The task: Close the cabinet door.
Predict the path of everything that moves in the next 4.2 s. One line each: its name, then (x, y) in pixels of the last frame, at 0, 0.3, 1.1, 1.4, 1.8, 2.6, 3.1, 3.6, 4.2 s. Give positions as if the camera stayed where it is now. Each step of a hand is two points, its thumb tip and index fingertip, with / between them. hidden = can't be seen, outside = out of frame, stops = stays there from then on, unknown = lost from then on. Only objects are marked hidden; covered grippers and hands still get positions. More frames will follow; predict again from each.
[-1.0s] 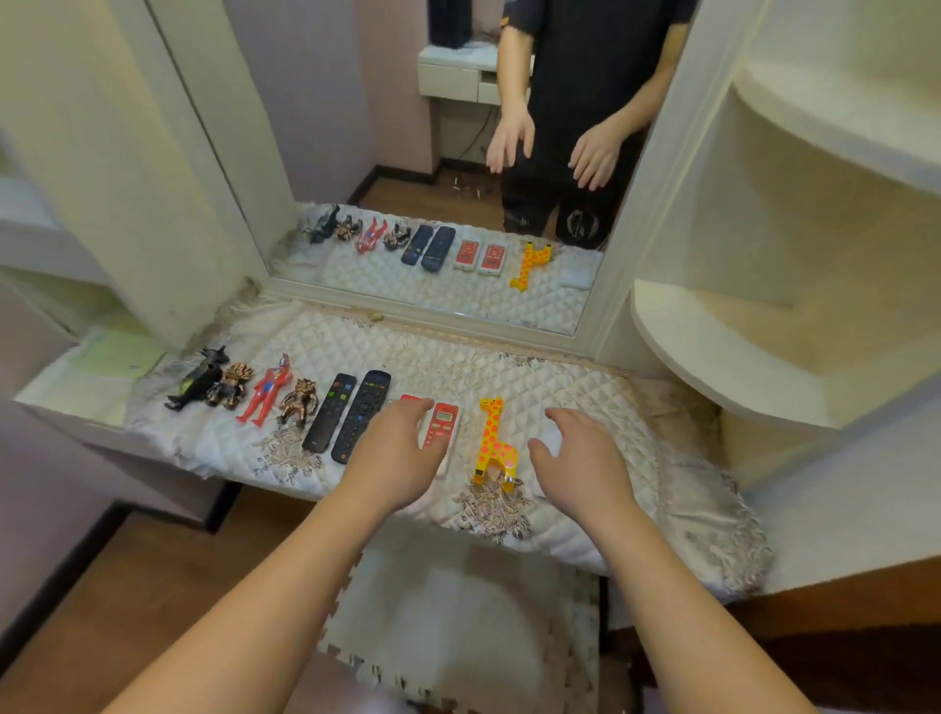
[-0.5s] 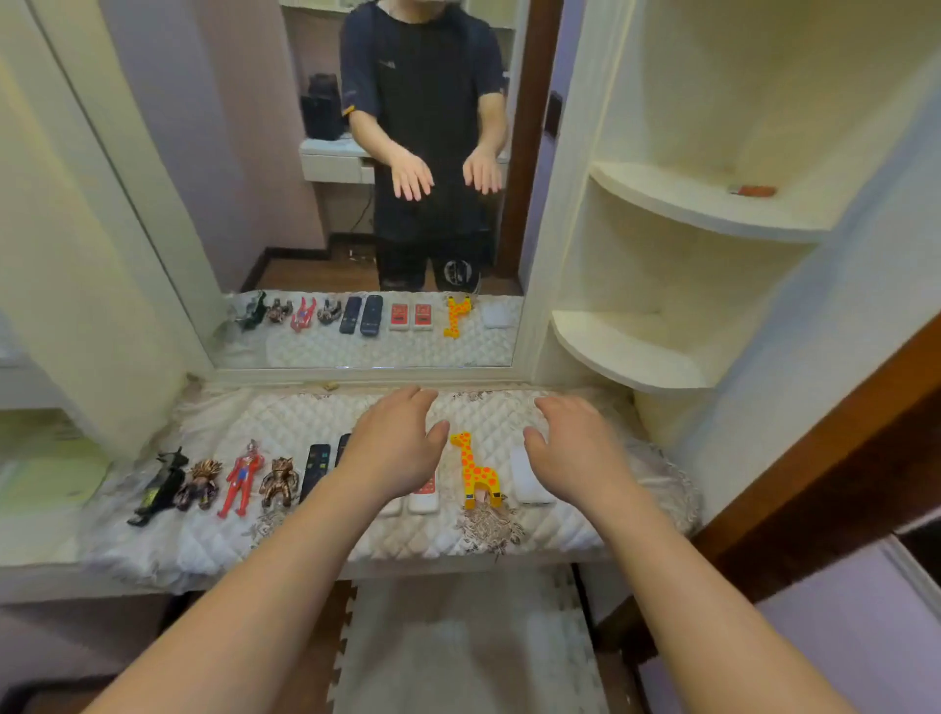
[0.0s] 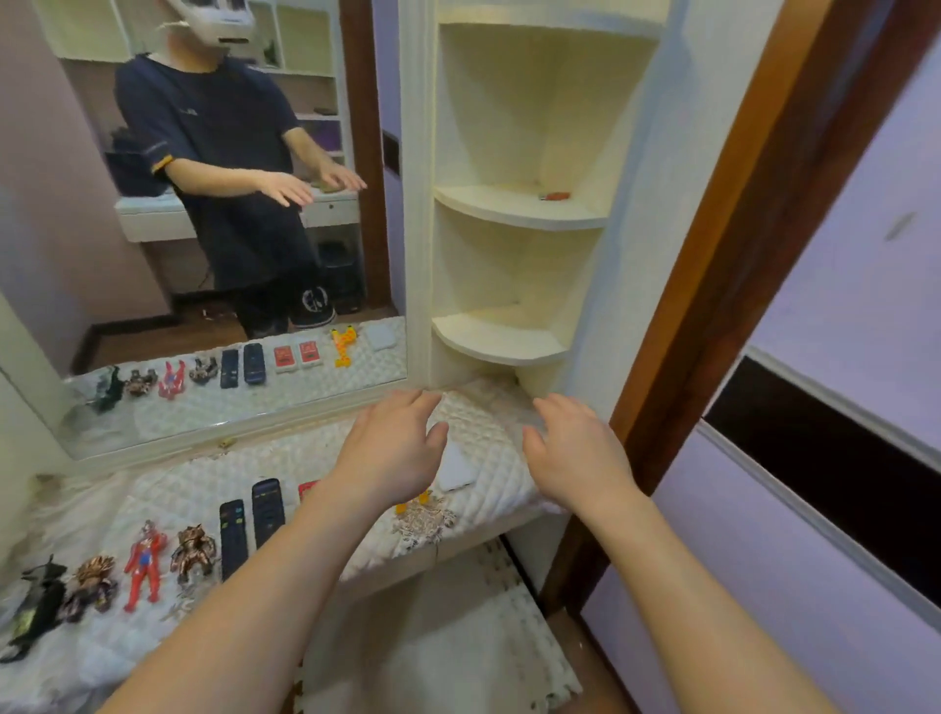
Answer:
left hand: (444, 415)/(437, 385) (594, 466)/(584, 424) outside unknown
right hand: (530, 422)/(536, 413) (701, 493)/(700, 472) outside unknown

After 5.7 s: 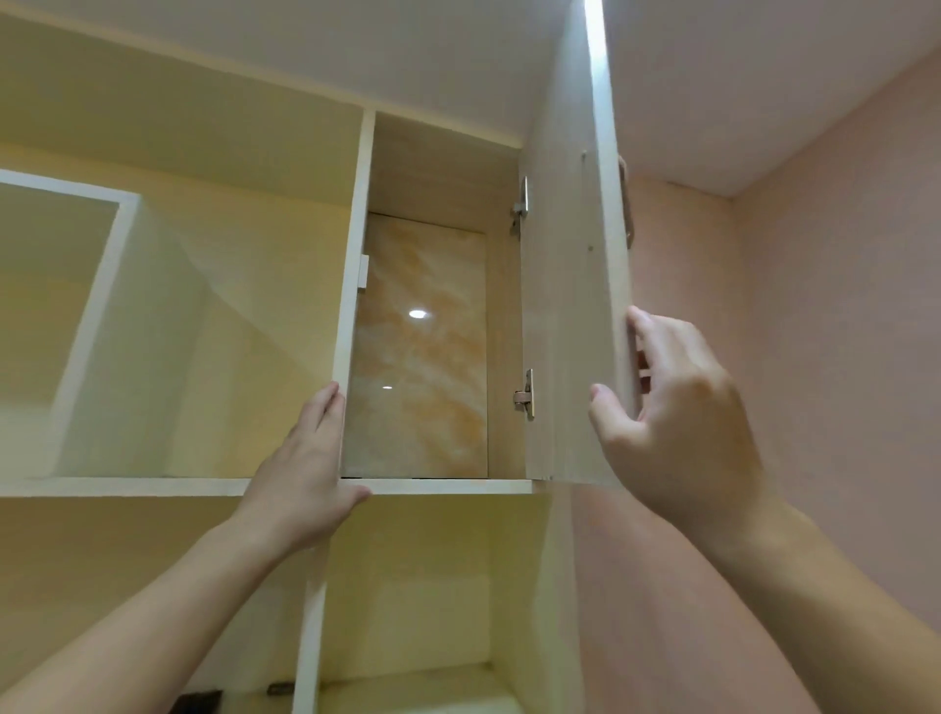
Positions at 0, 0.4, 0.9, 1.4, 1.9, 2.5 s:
white cabinet door with metal handle: (573, 272) (324, 286) (242, 334) (275, 355) (332, 367) (325, 380)
left hand: (374, 480)/(336, 380) (364, 474)/(333, 381) (354, 479)/(329, 388) (356, 480)/(330, 385) (356, 482)/(329, 396) (350, 484)/(331, 399)
right hand: (599, 388)/(626, 309) (458, 394)/(492, 312) (415, 397)/(445, 325) (412, 396)/(405, 340) (389, 406)/(385, 353) (372, 436)/(361, 382)

